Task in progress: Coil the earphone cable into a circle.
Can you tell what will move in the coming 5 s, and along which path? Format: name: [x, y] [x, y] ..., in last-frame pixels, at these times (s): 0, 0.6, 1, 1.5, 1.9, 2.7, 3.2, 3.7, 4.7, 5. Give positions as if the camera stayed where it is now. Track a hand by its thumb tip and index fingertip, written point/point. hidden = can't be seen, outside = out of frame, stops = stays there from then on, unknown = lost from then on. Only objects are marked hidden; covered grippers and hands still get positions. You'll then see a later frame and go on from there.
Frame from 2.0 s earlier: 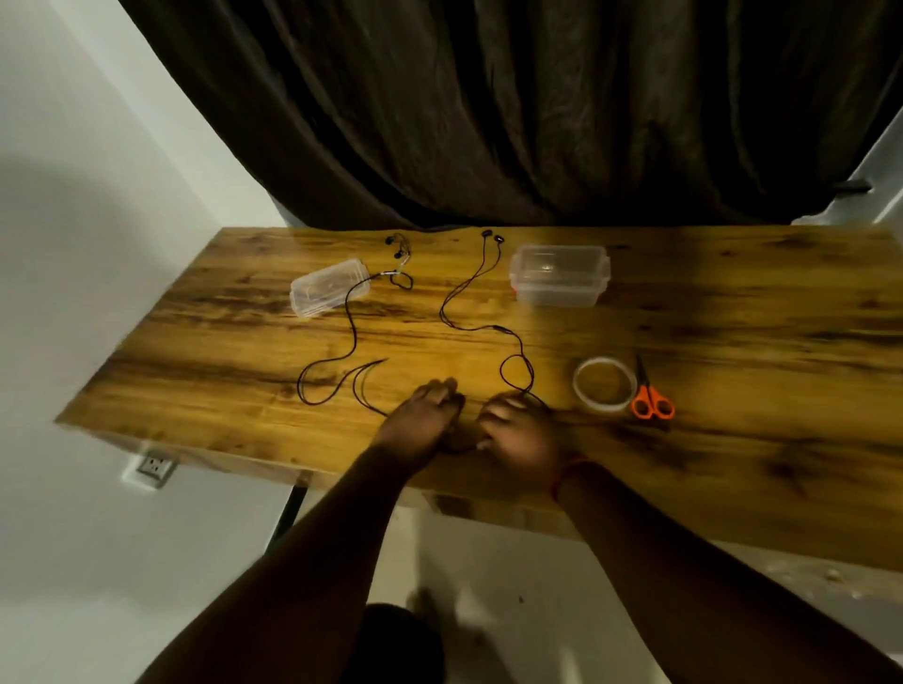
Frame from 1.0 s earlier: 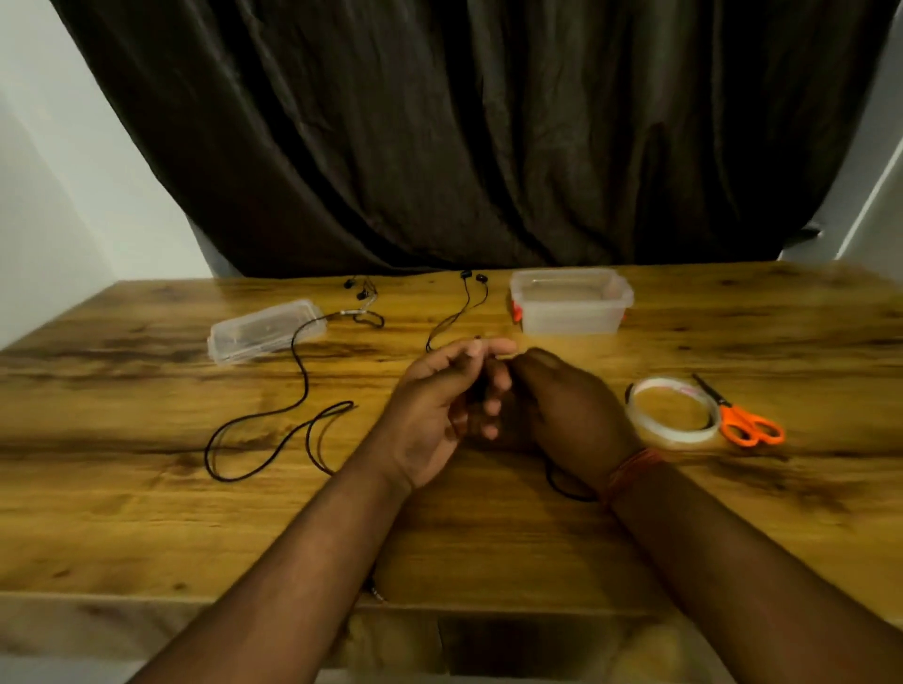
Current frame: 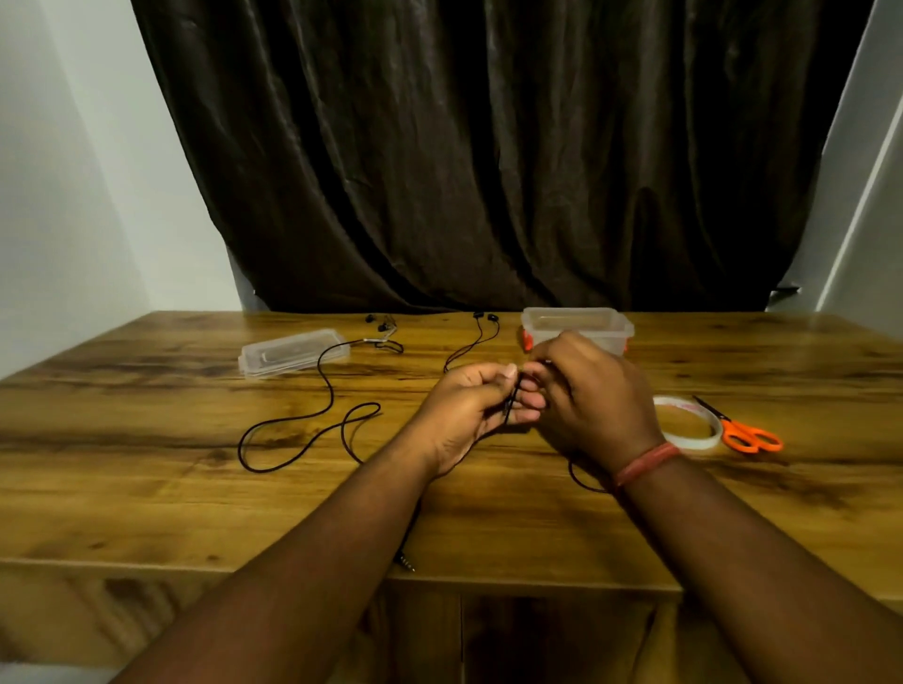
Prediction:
black earphones: [509, 398] [492, 374] [503, 391] [499, 388] [484, 374] [501, 394] [486, 371] [509, 402] [511, 387] [503, 392]
left hand: [513, 375]/[536, 385] [493, 352]/[517, 343] [510, 376]/[534, 384] [506, 369]/[526, 375] [488, 352]/[510, 356] [508, 371]/[532, 377] [490, 358]/[514, 350] [516, 386]/[538, 397] [511, 384]/[528, 405] [510, 380]/[528, 394]
right hand: [533, 364]/[532, 367] [512, 407]/[505, 402] [524, 383]/[516, 379] [530, 391]/[518, 388] [500, 415]/[496, 415] [531, 383]/[520, 383] [507, 407]/[498, 403] [541, 374]/[533, 377] [523, 395]/[524, 381] [539, 368]/[521, 370]

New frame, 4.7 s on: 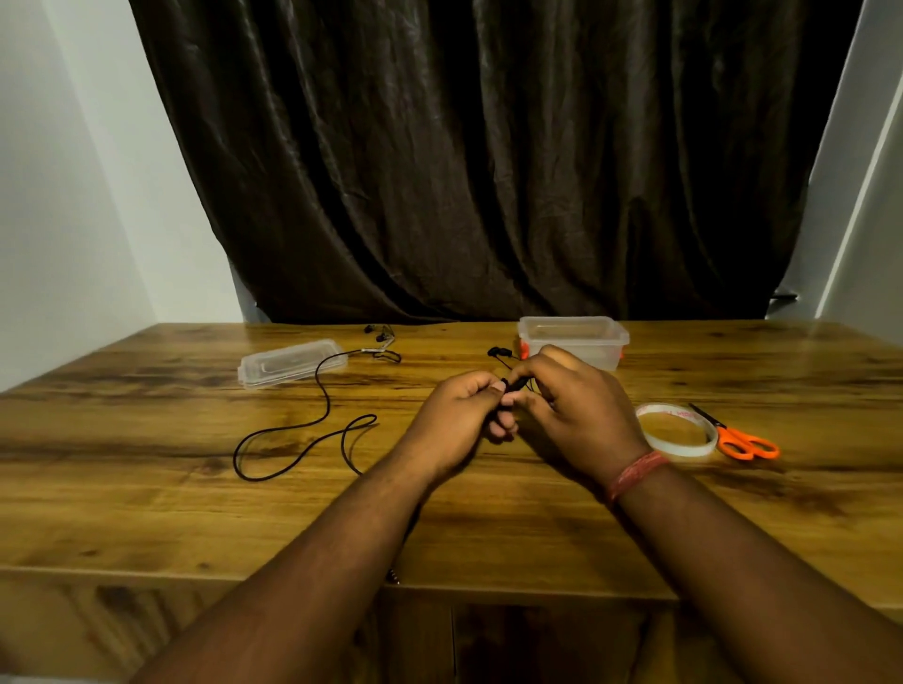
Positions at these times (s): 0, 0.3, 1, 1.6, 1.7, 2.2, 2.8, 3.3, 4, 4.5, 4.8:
black earphones: [505, 391] [495, 397] [484, 371] [507, 405] [500, 401] [480, 369] [500, 385] [492, 414] [488, 400] [502, 404] [504, 405]
left hand: [498, 385]/[514, 406] [495, 380]/[513, 394] [481, 360]/[503, 351] [502, 393]/[519, 407] [496, 386]/[515, 401] [472, 357]/[498, 350] [494, 383]/[505, 405] [496, 389]/[505, 411] [486, 370]/[497, 386] [491, 372]/[512, 379] [493, 372]/[507, 395]
right hand: [508, 395]/[510, 382] [524, 368]/[506, 370] [482, 423]/[493, 437] [527, 368]/[525, 375] [530, 362]/[525, 372] [494, 407]/[494, 418] [502, 404]/[502, 404] [518, 380]/[510, 381] [504, 387]/[487, 358] [507, 384]/[497, 373] [511, 385]/[503, 367]

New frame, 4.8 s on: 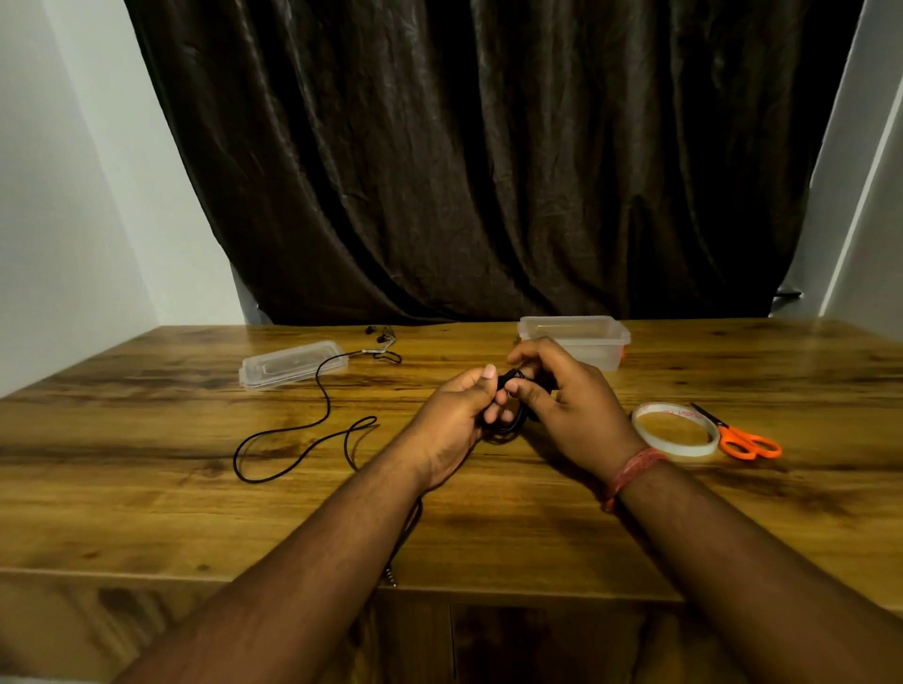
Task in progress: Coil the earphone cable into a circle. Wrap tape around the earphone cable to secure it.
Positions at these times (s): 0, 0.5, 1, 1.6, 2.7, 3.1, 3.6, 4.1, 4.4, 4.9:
black earphones: [505, 405] [506, 404] [510, 400] [508, 398] [503, 414] [490, 403] [503, 408] [506, 421] [516, 414] [524, 418]
left hand: [494, 371]/[508, 394] [493, 369]/[512, 395] [491, 371]/[511, 392] [487, 376]/[498, 378] [494, 382]/[509, 387] [471, 368]/[490, 376] [489, 385]/[500, 369] [498, 371]/[507, 387] [499, 383]/[506, 387] [501, 392]/[517, 389]
right hand: [512, 384]/[504, 366] [516, 376]/[514, 374] [519, 373]/[520, 373] [517, 374]/[520, 375] [510, 384]/[507, 382] [572, 359]/[565, 357] [575, 419]/[580, 394] [513, 399]/[507, 395] [522, 386]/[523, 386] [523, 379]/[524, 378]

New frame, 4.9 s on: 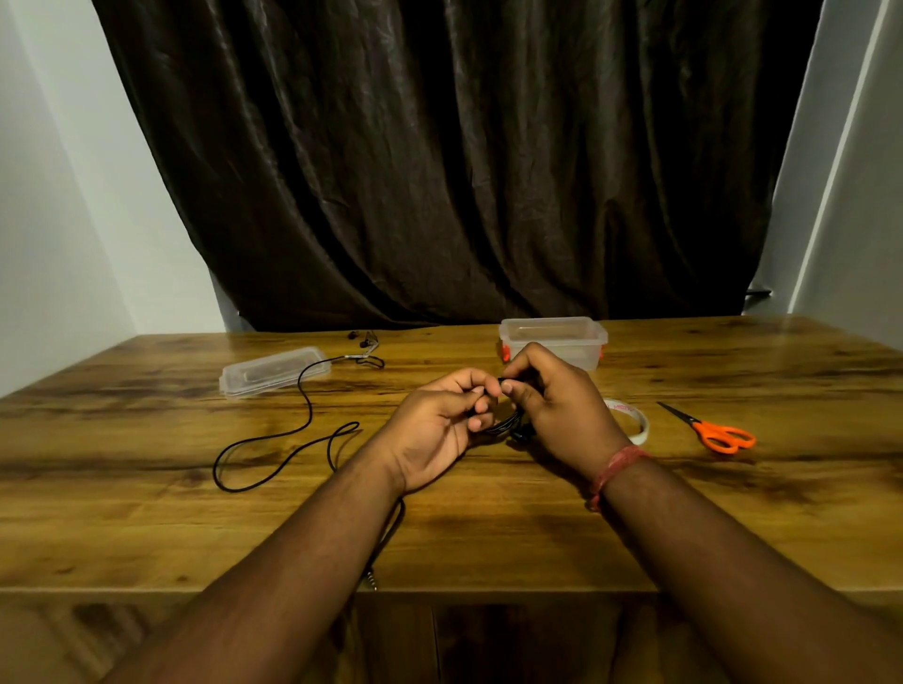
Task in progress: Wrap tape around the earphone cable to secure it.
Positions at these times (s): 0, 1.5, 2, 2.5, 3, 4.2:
black earphones: [505, 420] [465, 386] [473, 367] [482, 374] [462, 379] [469, 405]
roll of clear tape: [618, 423] [505, 393] [507, 385] [506, 393] [501, 394] [507, 399]
left hand: [483, 396]/[497, 392] [510, 405]/[485, 381] [494, 392]/[494, 387] [495, 395]/[495, 392] [475, 394]/[477, 393] [474, 391]/[485, 379]
right hand: [503, 382]/[504, 381] [507, 407]/[495, 396] [510, 399]/[498, 387] [507, 405]/[497, 394] [512, 400]/[499, 394] [522, 401]/[506, 395]

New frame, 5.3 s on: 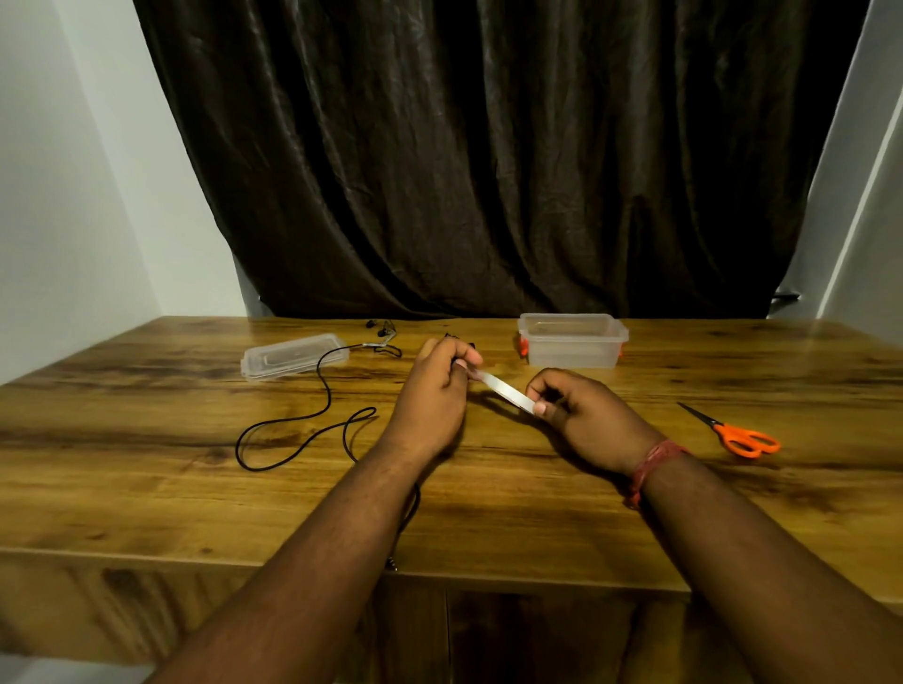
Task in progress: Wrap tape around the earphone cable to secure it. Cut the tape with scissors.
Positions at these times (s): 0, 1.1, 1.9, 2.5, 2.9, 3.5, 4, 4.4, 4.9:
black earphones: [463, 353] [475, 378] [498, 382] [493, 391] [490, 388] [488, 388] [493, 390] [479, 387] [498, 390]
roll of clear tape: [508, 392] [525, 396] [560, 404] [561, 407] [555, 401] [552, 402] [544, 424] stops
orange-handled scissors: [734, 436] [711, 431] [703, 440] [520, 430] [513, 426] [515, 425] [517, 429] [679, 427] [717, 440]
left hand: [460, 357]/[485, 361] [471, 373]/[485, 374] [486, 376]/[504, 372] [487, 385]/[499, 373] [483, 380]/[494, 367] [480, 379]/[491, 367] [483, 384]/[494, 373] [469, 375]/[483, 366] [484, 378]/[501, 368]
right hand: [533, 401]/[525, 401] [703, 412]/[720, 406] [704, 447]/[735, 445] [515, 428]/[486, 471] [521, 423]/[489, 466] [513, 426]/[501, 455] [518, 432]/[507, 462] [682, 433]/[715, 442] [702, 431]/[738, 437]

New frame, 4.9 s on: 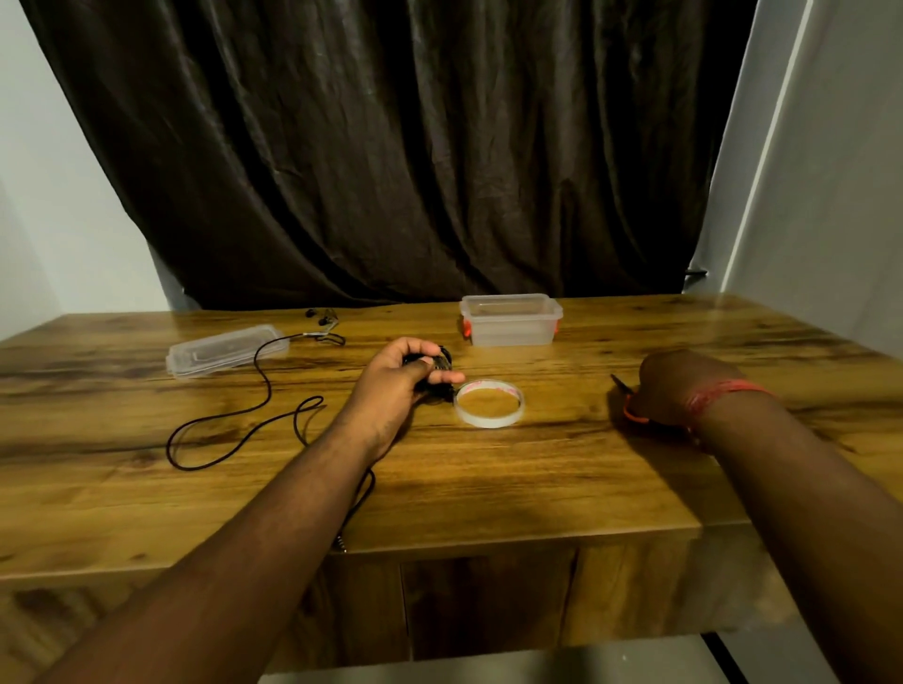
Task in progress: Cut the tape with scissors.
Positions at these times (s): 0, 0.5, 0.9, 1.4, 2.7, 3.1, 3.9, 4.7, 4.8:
black earphones: [437, 372] [442, 375] [440, 377] [432, 390] [454, 399] [452, 399] [459, 394] [445, 398] [442, 396]
roll of clear tape: [488, 403] [503, 401] [545, 398] [561, 394] stops
left hand: [423, 361]/[439, 351] [430, 363]/[444, 353] [430, 366]/[445, 356] [433, 368]/[447, 361] [449, 369]/[450, 362] [444, 368]/[452, 369] [448, 370]/[455, 366] [441, 364]/[447, 370] [441, 362]/[448, 367]
right hand: [620, 396]/[649, 399] [517, 412]/[510, 401] [524, 375]/[524, 370] [441, 372]/[437, 372] [469, 344]/[464, 333] [468, 368]/[455, 348] [481, 347]/[478, 334] [458, 389]/[452, 375] [459, 391]/[451, 375]

